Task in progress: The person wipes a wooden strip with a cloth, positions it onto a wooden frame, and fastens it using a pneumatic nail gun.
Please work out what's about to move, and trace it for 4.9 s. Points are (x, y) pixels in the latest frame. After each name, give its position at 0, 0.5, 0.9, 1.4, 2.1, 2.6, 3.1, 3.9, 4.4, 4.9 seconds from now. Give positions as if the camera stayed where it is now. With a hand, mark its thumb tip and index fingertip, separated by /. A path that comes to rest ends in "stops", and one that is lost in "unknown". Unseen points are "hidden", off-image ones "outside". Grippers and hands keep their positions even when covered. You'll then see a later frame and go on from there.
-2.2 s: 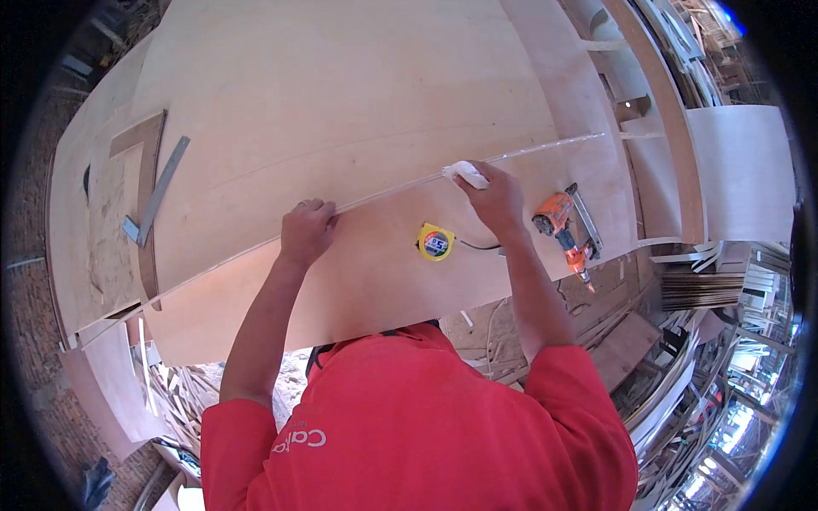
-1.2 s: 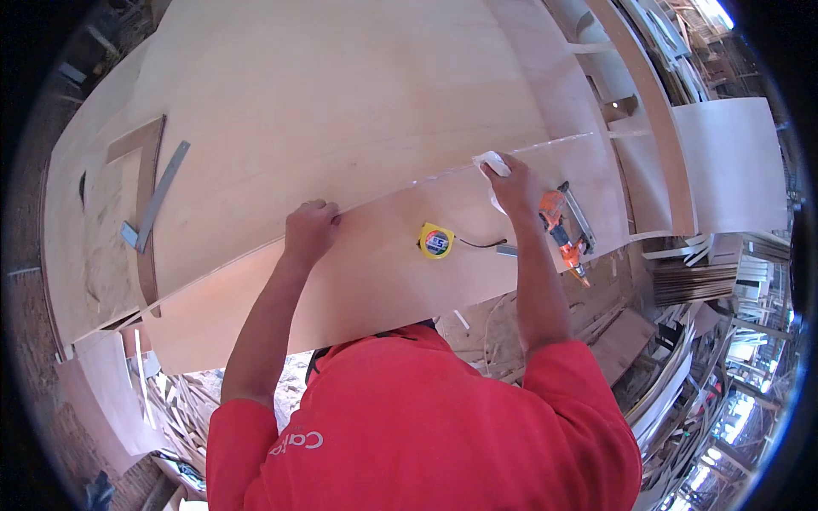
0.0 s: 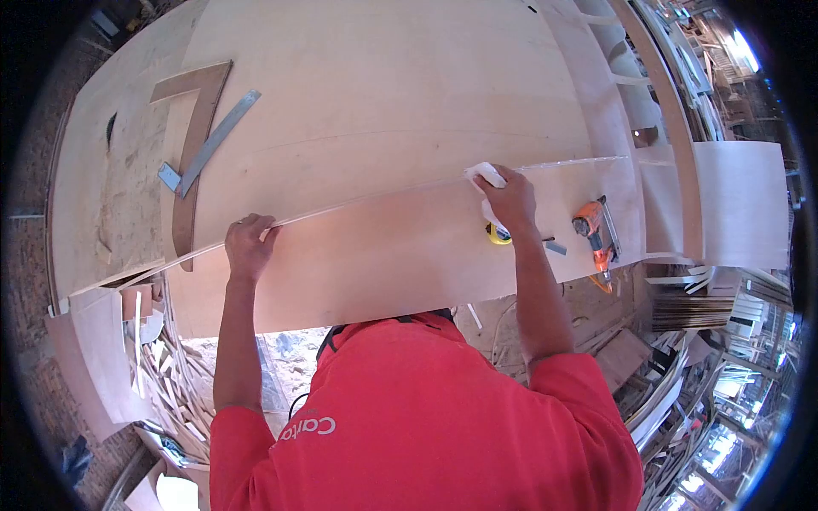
crumpled white cloth: (486, 176) (452, 185) (410, 191) (491, 217) (553, 200) (578, 195) (566, 195) (516, 148) (509, 153) (492, 166)
long thin wooden strip: (360, 201) (338, 207) (338, 208) (339, 205) (405, 206) (444, 208) (414, 235) (423, 223) (422, 223) (418, 230)
left hand: (276, 228)/(272, 222) (275, 229)/(271, 223) (276, 229)/(271, 222) (241, 241)/(230, 236) (332, 273)/(318, 278) (404, 257)/(394, 256) (366, 292)/(356, 293) (358, 302)/(350, 302) stops
right hand: (477, 177)/(488, 168) (442, 186)/(454, 175) (401, 195)/(412, 180) (481, 219)/(494, 209) (548, 199)/(554, 192) (575, 195)/(577, 187) (561, 193)/(561, 189) (512, 150)/(517, 144) (505, 157)/(509, 148) (489, 171)/(495, 158)

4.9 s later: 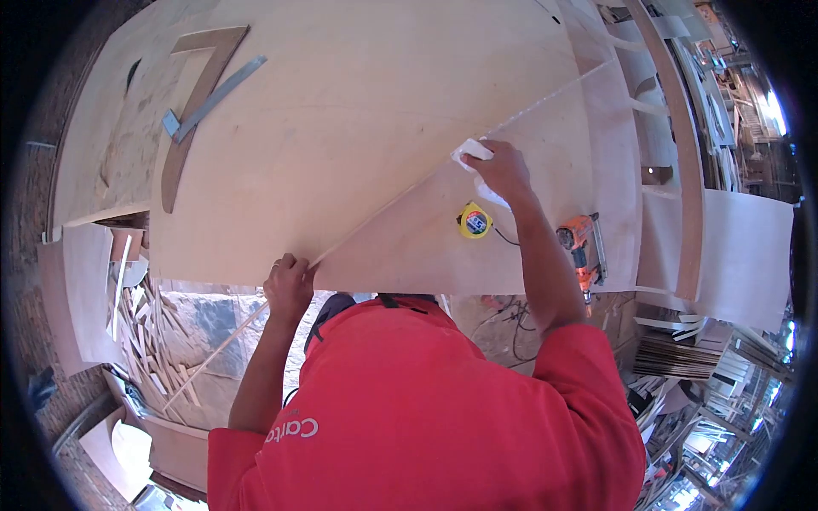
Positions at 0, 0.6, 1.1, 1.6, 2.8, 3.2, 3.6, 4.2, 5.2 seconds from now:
crumpled white cloth: (472, 153) (439, 174) (408, 198) (506, 133) (402, 201) (402, 208) (397, 213) (421, 193) (427, 191)
long thin wooden strip: (386, 207) (369, 218) (370, 219) (380, 208) (350, 230) (345, 233) (346, 233) (350, 232) (353, 230)
left hand: (313, 268)/(304, 269) (313, 268)/(305, 266) (308, 271)/(303, 268) (281, 295)/(273, 289) (293, 283)/(286, 284) stops
right hand: (466, 156)/(478, 147) (430, 176)/(439, 167) (400, 206)/(407, 195) (500, 132)/(508, 125) (396, 201)/(399, 196) (397, 207)/(401, 201) (393, 210)/(397, 205) (413, 193)/(422, 185) (419, 191)/(428, 184)

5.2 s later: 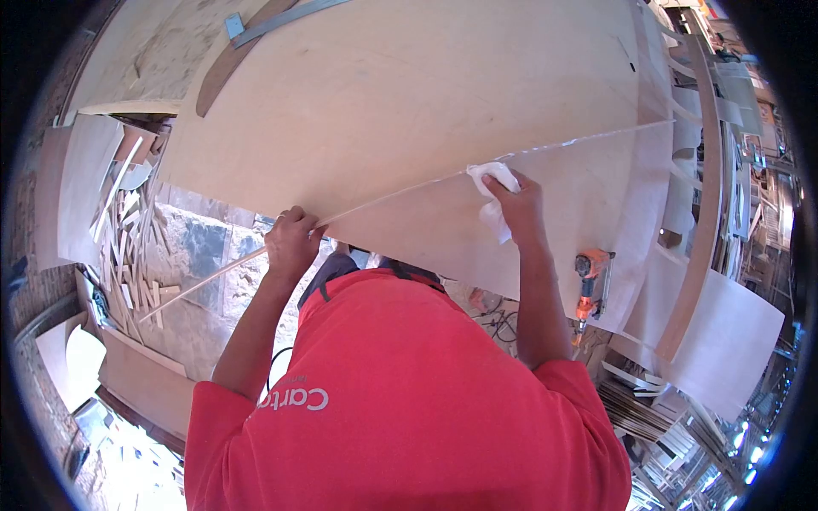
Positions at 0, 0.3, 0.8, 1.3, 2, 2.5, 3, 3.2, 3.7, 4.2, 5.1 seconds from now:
crumpled white cloth: (491, 180) (442, 189) (419, 196) (446, 228) (516, 334) (497, 355) (422, 330) (407, 322) (451, 289) (456, 289) (443, 211)
long thin wooden strip: (401, 193) (396, 195) (435, 182) (484, 162) (517, 155) (503, 154) (484, 172) (478, 167) (494, 169) (505, 165) (451, 179)
left hand: (323, 227)/(316, 222) (323, 227)/(315, 224) (307, 235)/(302, 228) (279, 253)/(271, 242) (265, 258)/(260, 247) (249, 263)/(245, 238) (218, 293)/(220, 267) (215, 281)/(214, 266) (232, 283)/(233, 272) (234, 284)/(236, 268) (222, 289)/(223, 275)
right hand: (486, 178)/(492, 174) (436, 190)/(444, 180) (407, 201)/(420, 184) (437, 231)/(448, 219) (509, 338)/(517, 324) (489, 357)/(497, 344) (410, 330)/(425, 311) (400, 319)/(410, 304) (444, 284)/(452, 270) (452, 287)/(458, 274) (430, 208)/(444, 202)

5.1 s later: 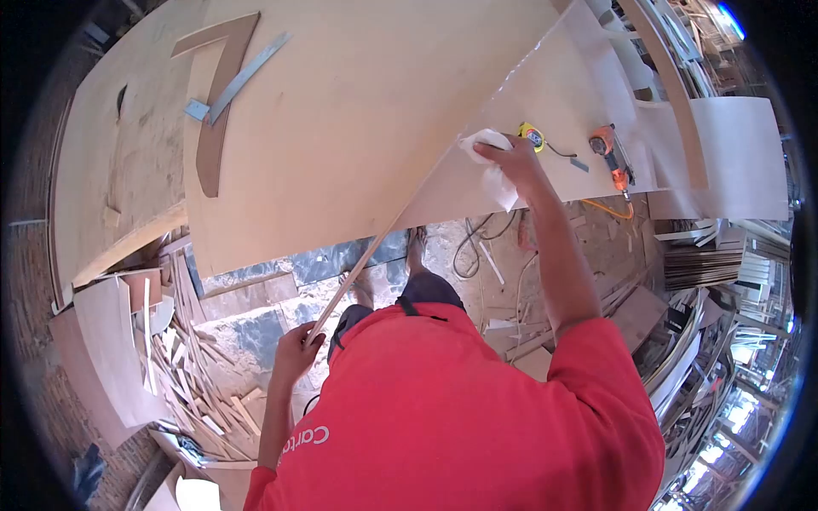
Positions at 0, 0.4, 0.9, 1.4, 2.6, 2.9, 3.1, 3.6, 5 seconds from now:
crumpled white cloth: (486, 146) (467, 149) (449, 170) (412, 207) (439, 190) (459, 188) (473, 187) (419, 159) (337, 119)
long thin wooden strip: (468, 128) (465, 122) (458, 124) (444, 146) (337, 68) (335, 11) (344, 28) (311, 87) (266, 112)
left hand: (323, 338)/(315, 326) (323, 337)/(317, 325) (321, 337)/(315, 325) (322, 338)/(316, 326) (288, 317)/(282, 305) (283, 266)/(279, 258) (298, 237)/(291, 220) (302, 296)/(296, 285) (299, 338)/(292, 329)
right hand: (477, 147)/(480, 141) (459, 154)/(467, 145) (441, 177)/(448, 164) (405, 216)/(409, 200) (429, 189)/(435, 177) (447, 188)/(452, 177) (457, 184)/(462, 177) (407, 152)/(415, 145) (326, 127)/(339, 112)

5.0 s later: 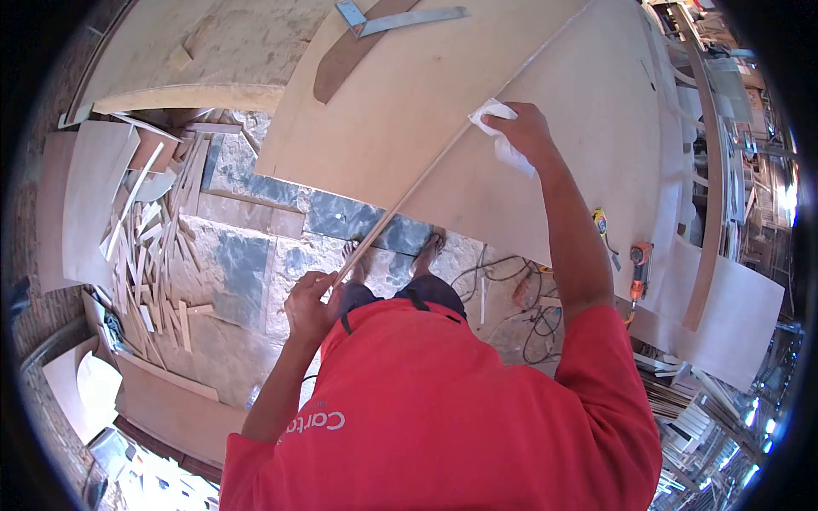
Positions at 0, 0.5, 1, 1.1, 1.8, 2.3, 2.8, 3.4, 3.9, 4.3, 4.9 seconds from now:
crumpled white cloth: (495, 119) (467, 145) (436, 178) (429, 185) (388, 234) (360, 269) (345, 292) (443, 208) (338, 118) (264, 51) (287, 44)
long thin wooden strip: (507, 84) (508, 83) (511, 79) (510, 81) (504, 84) (505, 85) (503, 86) (518, 73) stops
left hand: (339, 288)/(335, 276) (340, 287)/(334, 277) (339, 289)/(333, 279) (338, 289)/(333, 279) (335, 290)/(333, 280) (336, 290)/(333, 281) (334, 289)/(335, 277) (333, 294)/(322, 271) (299, 315)/(285, 303) (310, 366)/(298, 364) (319, 364)/(311, 364)
right hand: (486, 120)/(496, 113) (461, 149)/(470, 136) (429, 186)/(434, 171) (421, 194)/(426, 179) (378, 247)/(381, 225) (352, 281)/(349, 260) (337, 297)/(338, 283) (438, 195)/(438, 184) (321, 93)/(339, 101) (260, 35)/(267, 39) (290, 42)/(318, 3)

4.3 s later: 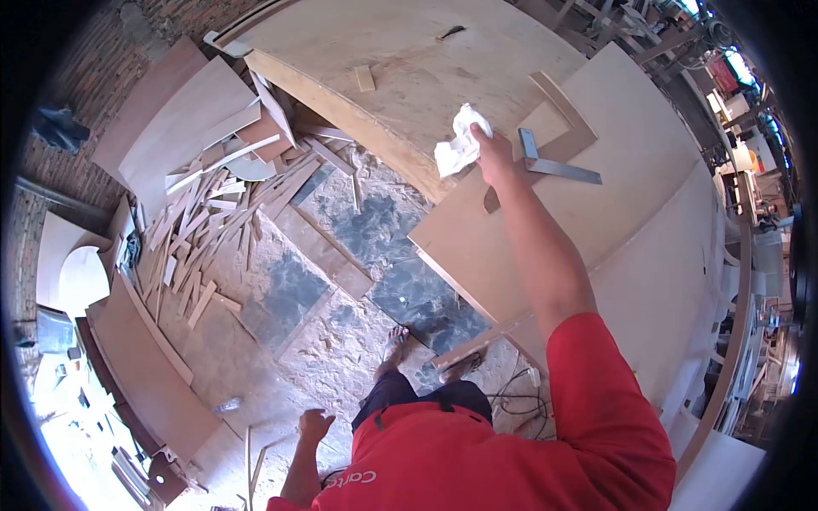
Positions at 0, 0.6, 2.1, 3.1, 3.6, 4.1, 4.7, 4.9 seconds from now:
long thin wooden strip: (626, 245) (626, 245) (653, 310) (662, 450) (667, 418) (673, 422) (692, 404) (693, 399)
left hand: (336, 418)/(323, 410) (346, 420)/(335, 416) (565, 427)/(566, 423) (617, 500)/(609, 502) (671, 435)/(665, 439) (672, 451)/(668, 453) (688, 429)/(684, 430) (690, 421)/(687, 423)
right hand: (471, 124)/(468, 129) (480, 142)/(514, 122) (535, 476)/(543, 475) outside outside outside (620, 510)/(622, 508) (627, 501)/(628, 500)

